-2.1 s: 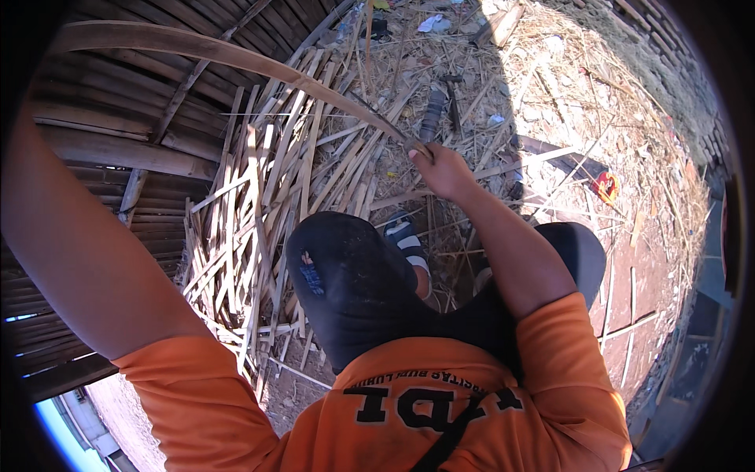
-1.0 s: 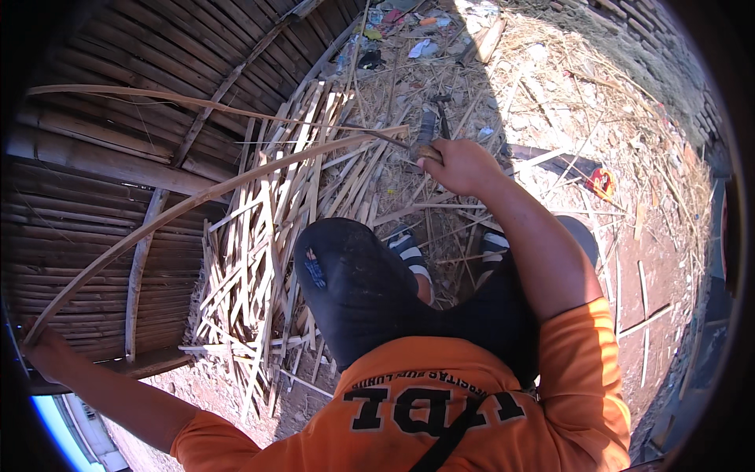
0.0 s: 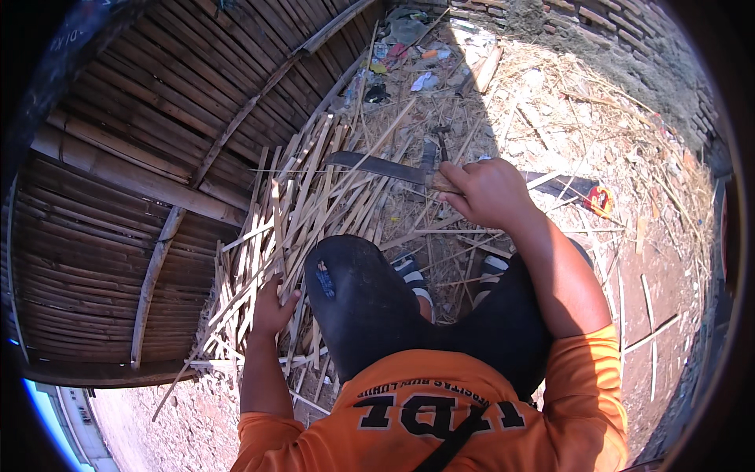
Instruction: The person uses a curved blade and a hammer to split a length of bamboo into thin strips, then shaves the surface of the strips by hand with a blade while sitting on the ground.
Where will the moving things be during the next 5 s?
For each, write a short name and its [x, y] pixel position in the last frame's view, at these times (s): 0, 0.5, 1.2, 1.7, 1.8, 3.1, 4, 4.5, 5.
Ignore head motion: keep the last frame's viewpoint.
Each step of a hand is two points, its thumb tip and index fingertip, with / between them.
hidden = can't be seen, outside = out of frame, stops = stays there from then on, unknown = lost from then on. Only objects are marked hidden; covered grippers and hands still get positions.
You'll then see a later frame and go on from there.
curved machete blade: [395, 171] [386, 186] [375, 191] [373, 191] [374, 193] [357, 214] [365, 210] [378, 175] [381, 161]
long flat bamboo strip: [324, 212] [338, 215] [336, 222] [338, 221] [341, 223] [360, 228] [359, 234] stops
left hand: [297, 294]/[277, 277] [292, 321]/[294, 336] [298, 329]/[298, 342] [300, 331]/[304, 346] [301, 331]/[305, 345] [312, 340]/[314, 353] [310, 349]/[312, 361] [308, 346]/[309, 355] [306, 352]/[307, 361]
right hand: [448, 196]/[453, 171] [439, 211]/[446, 187] [419, 219]/[434, 197] [419, 220]/[431, 196] [422, 221]/[433, 201] [411, 233]/[426, 214] [412, 232]/[427, 213] [423, 201]/[439, 187] [431, 190]/[448, 175]

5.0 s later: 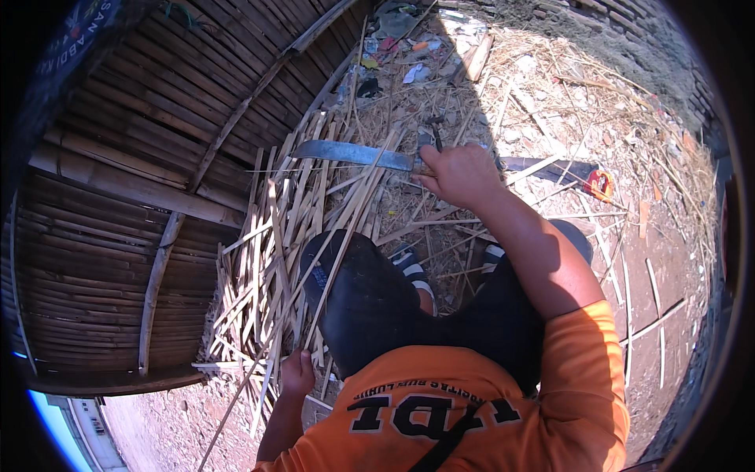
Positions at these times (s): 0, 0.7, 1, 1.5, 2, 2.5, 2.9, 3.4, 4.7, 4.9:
curved machete blade: [366, 156] [366, 140] [349, 237] [355, 194] [375, 153] [380, 147] [356, 222] [353, 236] [364, 134] [351, 225]
long flat bamboo strip: [350, 232] [347, 224] [372, 223] [365, 224] [364, 229] [365, 228] [370, 230] [371, 229] [359, 220] [366, 214]
left hand: [306, 351]/[308, 360] [313, 346]/[315, 358] [325, 339]/[328, 355] [325, 343]/[327, 355] [324, 342]/[326, 353] [323, 340]/[323, 350] [323, 343]/[322, 353] [319, 344]/[319, 353] stops
right hand: [419, 181]/[435, 165] [416, 183]/[433, 169] [399, 242]/[412, 220] [404, 220]/[421, 198] [441, 184]/[433, 170] [442, 177]/[435, 160] [435, 203]/[426, 189] [430, 202]/[423, 189] [437, 167]/[440, 153] [432, 190]/[429, 176]

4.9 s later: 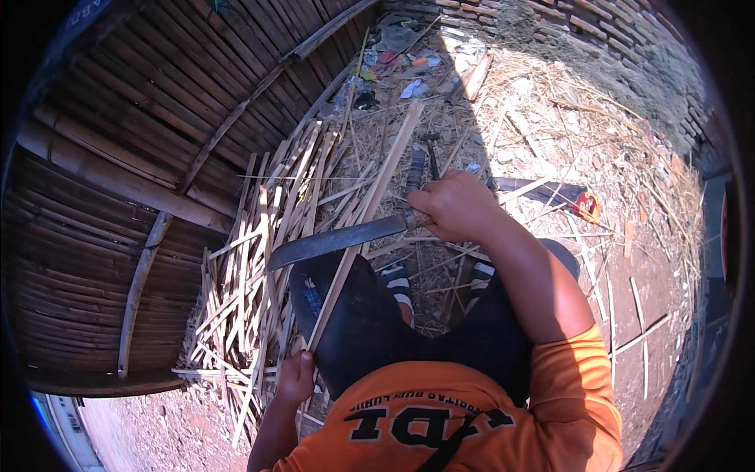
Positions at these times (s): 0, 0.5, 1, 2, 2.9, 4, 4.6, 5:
curved machete blade: [352, 236] [363, 215] [383, 150] [355, 217] [350, 244] [343, 291] [370, 200] [353, 270]
left hand: [307, 351]/[311, 367] [307, 348]/[310, 361] [316, 343]/[322, 365] [322, 346]/[323, 359] [320, 343]/[318, 352] [320, 344]/[318, 356] [321, 338]/[319, 350] [321, 339]/[320, 349]
right hand: [435, 207]/[432, 192] [448, 195]/[445, 180] [456, 191]/[455, 173] [430, 234]/[426, 220] [424, 245]/[418, 233] [416, 260]/[408, 247] [435, 221]/[433, 207] [427, 251]/[419, 234]

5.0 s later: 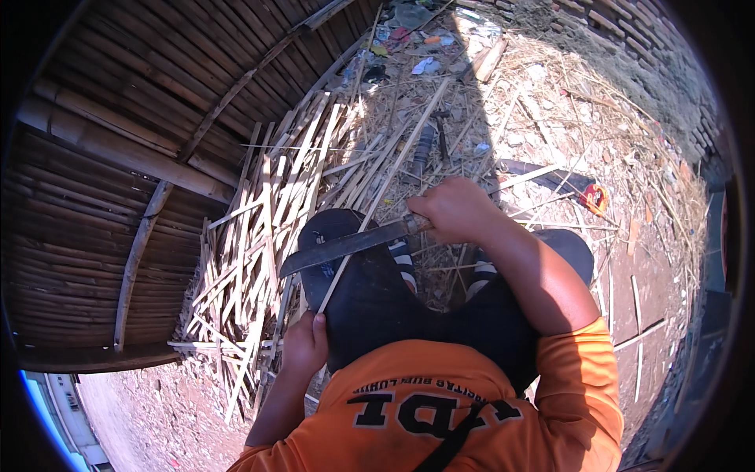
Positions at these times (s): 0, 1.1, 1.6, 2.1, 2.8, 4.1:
curved machete blade: [356, 242] [394, 130] [403, 125] [360, 201] [386, 135] [408, 121]
long flat bamboo strip: [379, 197] [375, 198] [372, 202] [368, 200] [360, 204] [369, 209]
left hand: [318, 312]/[317, 323] [318, 312]/[316, 325] [311, 322]/[312, 331] [309, 322]/[315, 337] [303, 321]/[313, 341] [308, 327]/[305, 332]
right hand: [434, 226]/[426, 209] [457, 177]/[453, 164] [464, 167]/[465, 153] [430, 202]/[436, 182] [455, 169]/[456, 156] [474, 161]/[470, 147]

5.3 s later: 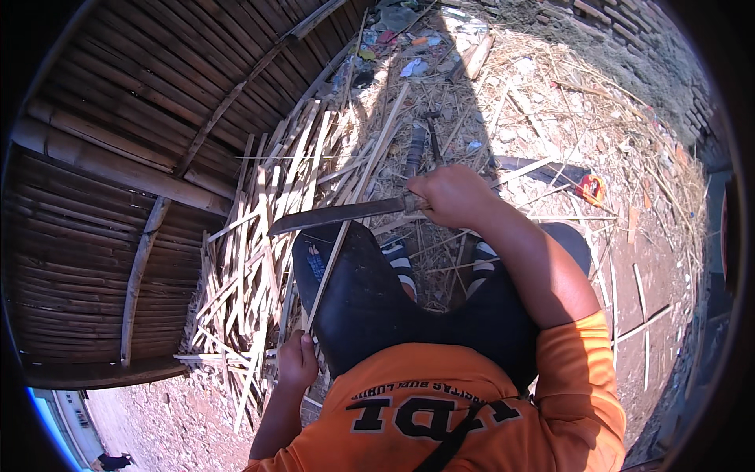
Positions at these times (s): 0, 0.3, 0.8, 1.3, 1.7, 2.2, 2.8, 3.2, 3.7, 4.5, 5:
curved machete blade: [352, 211] [373, 150] [377, 142] [378, 141] [397, 129] [402, 121] [386, 133] [435, 89] [355, 226] [346, 239] [347, 251]
long flat bamboo strip: [353, 206] [354, 208] [359, 206] [359, 207] [360, 209] [362, 209] [363, 211] [365, 214] [371, 180] [387, 179] [385, 179]
left hand: [307, 336]/[308, 343] [300, 326]/[306, 342] [305, 327]/[309, 339] [299, 326]/[306, 342] [302, 325]/[306, 339] [302, 327]/[308, 340] [302, 333]/[310, 349] [302, 334]/[309, 351] [316, 306]/[329, 330] [327, 296]/[322, 302] [324, 304]/[321, 310]
right hand: [427, 207]/[420, 192] [443, 178]/[437, 164] [448, 173]/[445, 159] [449, 171]/[449, 157] [463, 158]/[461, 143] [467, 158]/[465, 141] [461, 163]/[459, 150] [484, 139]/[487, 124] [438, 198]/[431, 186] [430, 213]/[422, 198] [426, 217]/[419, 204]

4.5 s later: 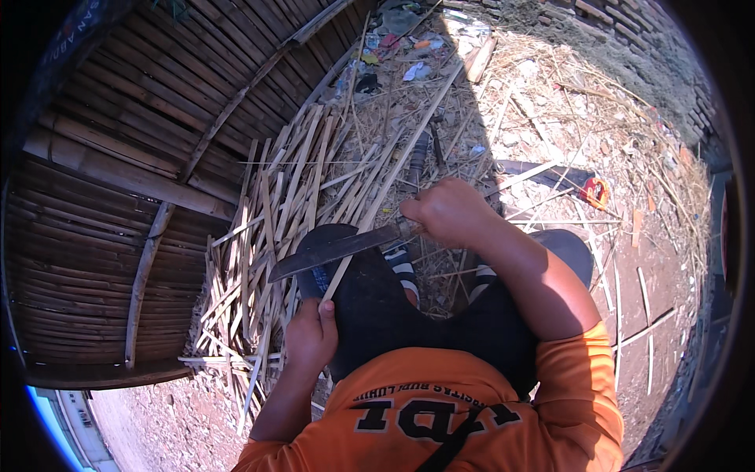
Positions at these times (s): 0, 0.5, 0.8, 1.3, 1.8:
curved machete blade: [346, 247] [347, 258] [360, 175] [358, 204] [350, 215]
long flat bamboo strip: [387, 185] [385, 185] [370, 190] [358, 209] [360, 209]
left hand: [328, 302]/[323, 308] [325, 310]/[322, 316] [321, 316]/[322, 327] [311, 329]/[319, 344] [309, 327]/[318, 344]
right hand: [430, 220]/[422, 205] [426, 223]/[419, 211] [443, 193]/[436, 178] [430, 210]/[431, 196] [428, 215]/[422, 202]

